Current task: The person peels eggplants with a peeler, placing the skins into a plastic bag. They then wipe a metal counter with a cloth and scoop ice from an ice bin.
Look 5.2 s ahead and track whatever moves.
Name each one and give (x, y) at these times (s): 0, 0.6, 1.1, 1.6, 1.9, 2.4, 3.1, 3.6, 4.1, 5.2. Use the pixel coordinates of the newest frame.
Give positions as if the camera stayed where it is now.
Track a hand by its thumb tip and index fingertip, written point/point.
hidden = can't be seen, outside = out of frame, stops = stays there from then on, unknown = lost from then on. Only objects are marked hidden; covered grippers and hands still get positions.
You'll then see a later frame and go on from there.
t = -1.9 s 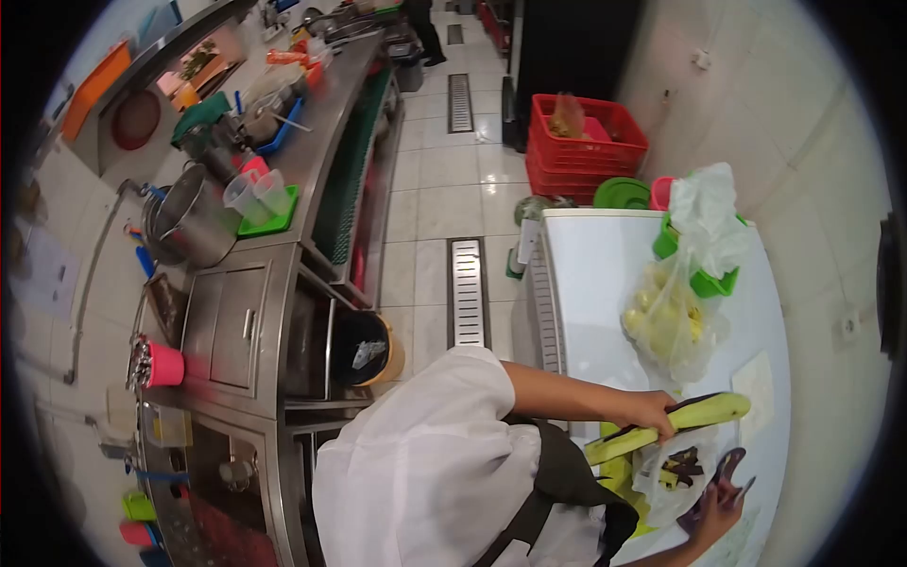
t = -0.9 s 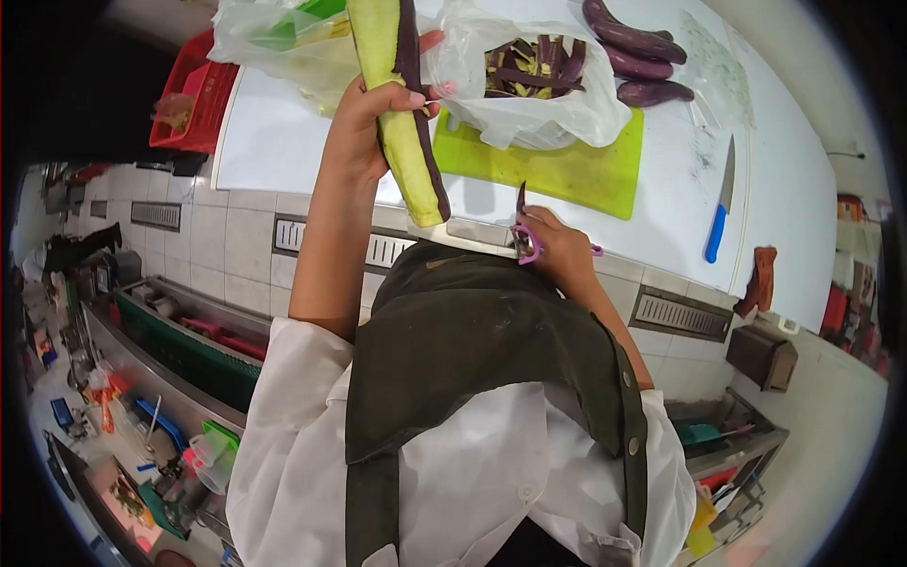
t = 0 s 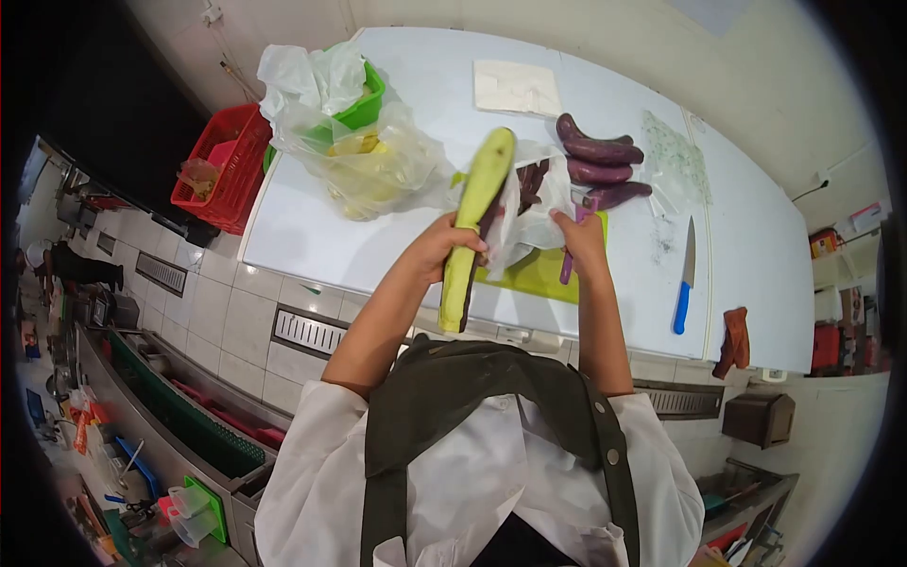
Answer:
partly peeled long eggplant: (472, 224) (427, 209) (441, 186) (484, 157) (483, 159) (514, 190) (490, 169) (497, 196) (477, 231) (456, 201)
purple vegetable peeler: (578, 227) (586, 255) (628, 210) (604, 210) (640, 176) (618, 161) (618, 156) (557, 173) (619, 121) (599, 181)
white plastic bag of eggplant peels: (527, 201) (513, 213) (536, 201) (539, 201) (532, 224) stops
left hand: (481, 246)/(497, 216) (432, 214)/(438, 181) (459, 235)/(485, 184) (504, 171)/(512, 150) (496, 129)/(521, 150) (542, 164)/(534, 174) (478, 122)/(512, 152) (493, 140)/(514, 179) (483, 180)/(503, 221) (458, 159)/(478, 181)
right hand: (551, 213)/(554, 215) (591, 226)/(573, 220) (600, 194)/(598, 181) (585, 226)/(583, 190) (647, 197)/(627, 174) (574, 181)/(579, 150) (604, 186)/(600, 152) (528, 153)/(561, 170) (595, 109)/(615, 131) (589, 196)/(592, 184)

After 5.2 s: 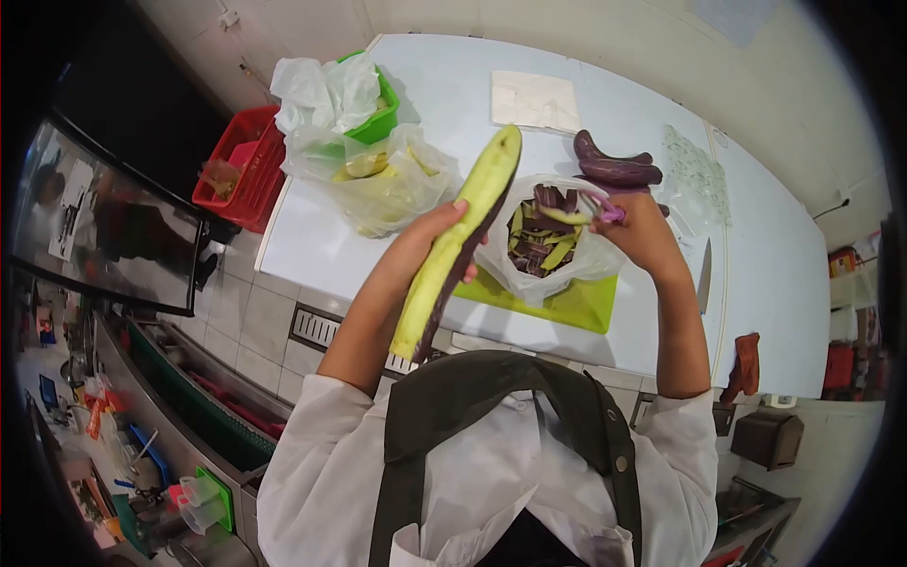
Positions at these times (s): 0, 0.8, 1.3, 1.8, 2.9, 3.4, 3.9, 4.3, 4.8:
partly peeled long eggplant: (458, 241) (483, 208) (465, 139) (517, 122) (529, 139) (544, 173) (524, 171) (524, 170) (531, 200)
purple vegetable peeler: (607, 214) (506, 290) (561, 220) (597, 204) (613, 209) (625, 205) (615, 186) (594, 176) (595, 153)
left hand: (460, 200)/(482, 219) (474, 162)/(500, 184) (441, 108)/(453, 99) (512, 104)/(492, 75) (519, 116)/(520, 102) (582, 191)/(544, 133) (564, 183)/(532, 137) (559, 182)/(533, 140) (555, 221)/(560, 180)
right hand: (595, 230)/(600, 217) (472, 286)/(510, 293) (545, 186)/(562, 220) (588, 165)/(595, 208) (607, 184)/(615, 221) (630, 179)/(631, 209) (618, 160)/(620, 189) (603, 153)/(602, 189) (577, 178)/(592, 162)

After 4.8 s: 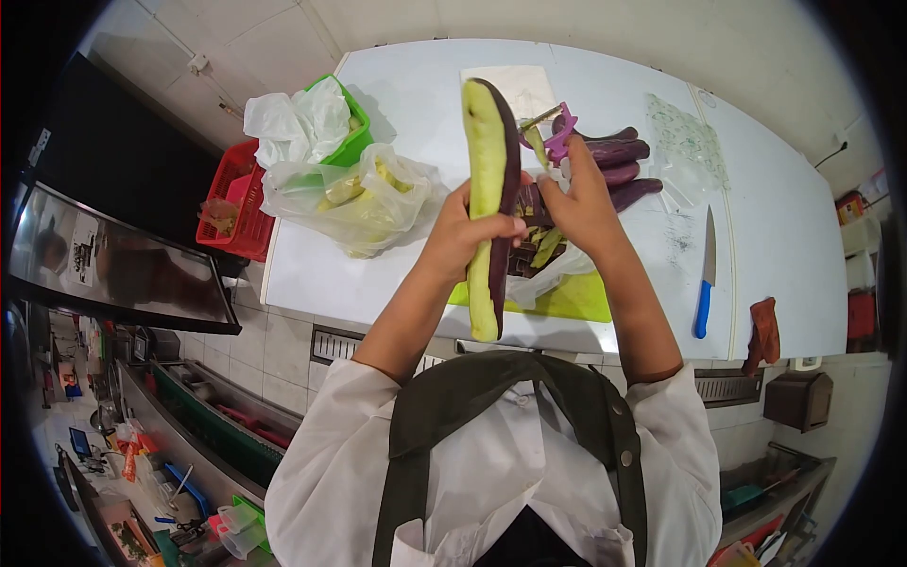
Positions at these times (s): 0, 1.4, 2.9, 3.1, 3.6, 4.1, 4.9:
partly peeled long eggplant: (492, 206) (470, 185) (453, 162) (446, 167) (448, 177) (387, 151) (395, 139)
purple vegetable peeler: (558, 142) (533, 219) (593, 197) (588, 193) (530, 215) (520, 219) (586, 211)
left hand: (517, 224)/(522, 179) (462, 167)/(457, 141) (478, 144)/(470, 126) (467, 137)/(462, 133) (407, 129)/(458, 139) (372, 141)/(412, 129) (355, 102)/(397, 103)
right hand: (543, 172)/(557, 152) (529, 194)/(542, 224) (591, 203)/(589, 187) (595, 199)/(588, 180) (529, 206)/(538, 226) (508, 201)/(525, 226) (577, 201)/(585, 200)

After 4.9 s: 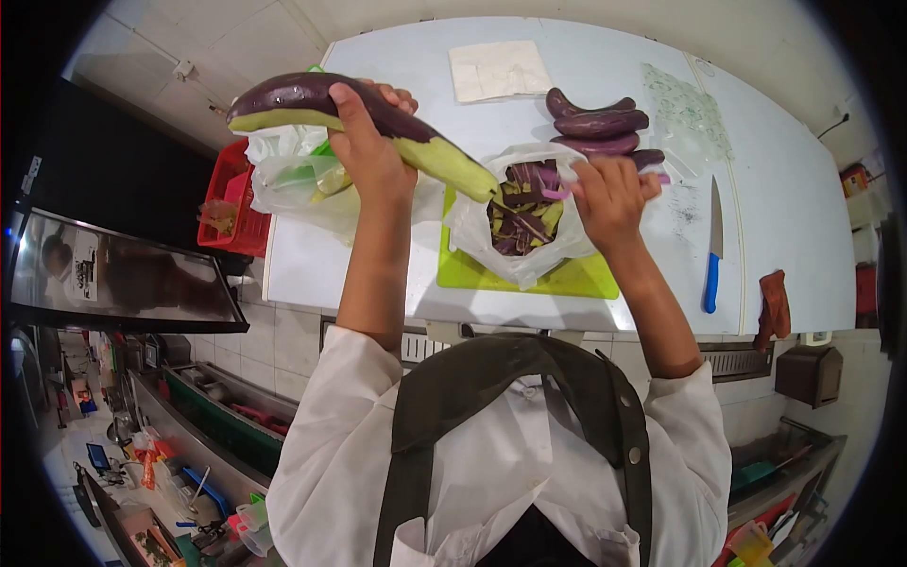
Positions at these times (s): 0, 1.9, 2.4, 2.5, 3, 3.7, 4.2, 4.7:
partly peeled long eggplant: (371, 122) (480, 166) (477, 176) (471, 176) (472, 178) (476, 194) (485, 199) (475, 214)
purple vegetable peeler: (584, 184) (569, 196) (569, 196) (573, 196) (572, 197) (576, 190) stops
left hand: (324, 88)/(372, 85) (529, 172)/(501, 150) (506, 175)/(510, 162) (498, 173)/(503, 161) (503, 185)/(500, 159) (502, 200)/(504, 170) (511, 224)/(518, 182) (503, 246)/(516, 180)
right hand: (574, 174)/(582, 172) (573, 178)/(584, 203) (573, 177)/(582, 204) (578, 178)/(587, 204) (579, 177)/(586, 204) stops

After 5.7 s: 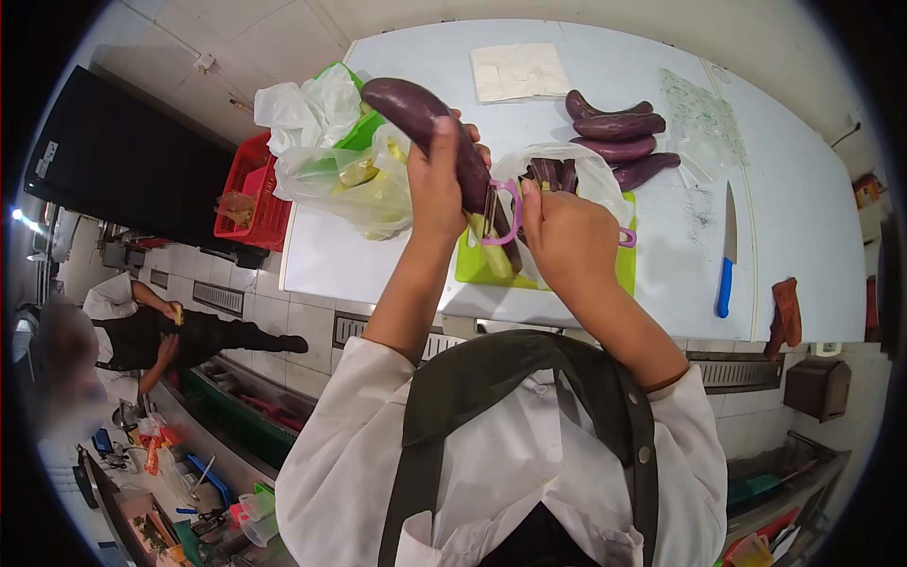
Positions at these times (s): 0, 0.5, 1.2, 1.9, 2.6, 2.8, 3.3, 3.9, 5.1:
partly peeled long eggplant: (458, 163) (418, 119) (424, 120) (396, 112) (439, 135) (482, 129) (429, 99) (462, 127) (534, 196)
purple vegetable peeler: (531, 217) (554, 193) (607, 177) (542, 181) (610, 191) (585, 198) (605, 214) (610, 190) (607, 153)
left hand: (432, 118)/(458, 119) (402, 77)/(409, 84) (367, 65)/(396, 66) (342, 81)/(371, 82) (391, 78)/(416, 83) (466, 87)/(483, 89) (367, 47)/(400, 47) (442, 79)/(451, 68) (550, 191)/(568, 167)
right hand: (523, 189)/(544, 223) (549, 169)/(563, 195) (596, 164)/(612, 172) (539, 163)/(551, 189) (611, 171)/(616, 201) (587, 166)/(597, 202) (591, 195)/(601, 215) (597, 186)/(609, 181) (608, 156)/(598, 152)

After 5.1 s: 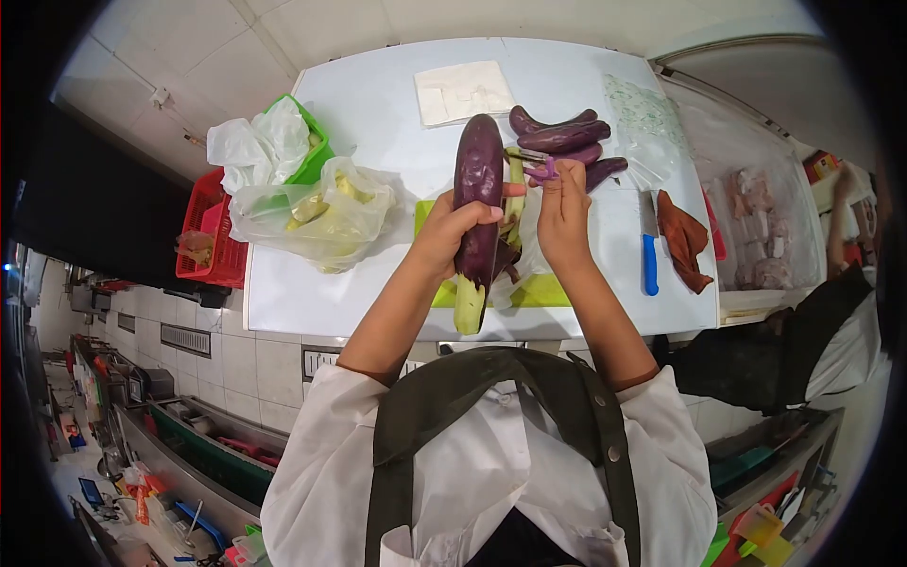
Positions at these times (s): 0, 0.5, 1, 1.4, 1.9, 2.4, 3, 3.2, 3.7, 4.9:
partly peeled long eggplant: (478, 220) (478, 254) (421, 232) (389, 253) (386, 206) (382, 164) (368, 165) (361, 166) (332, 155) (375, 166)
purple vegetable peeler: (548, 169) (587, 161) (575, 191) (576, 184) (500, 248) (520, 224) (501, 215) (520, 202) (485, 214) (537, 212)
white plastic bag of eggplant peels: (513, 234) (513, 234) (494, 225) (494, 228) (477, 243) stops
left hand: (492, 214)/(510, 188) (495, 236)/(513, 219) (436, 220)/(436, 186) (400, 241)/(411, 204) (340, 148)/(379, 142) (365, 149)/(396, 144) (368, 148)/(385, 147) (363, 150)/(382, 148) (343, 141)/(367, 139) (373, 149)/(391, 144)
right hand: (548, 172)/(539, 168) (596, 160)/(579, 164) (546, 217)/(570, 200) (556, 220)/(581, 195) (454, 309)/(468, 254) (527, 207)/(523, 219) (500, 238)/(486, 235) (509, 225)/(505, 212) (488, 224)/(497, 219) (537, 221)/(544, 202)

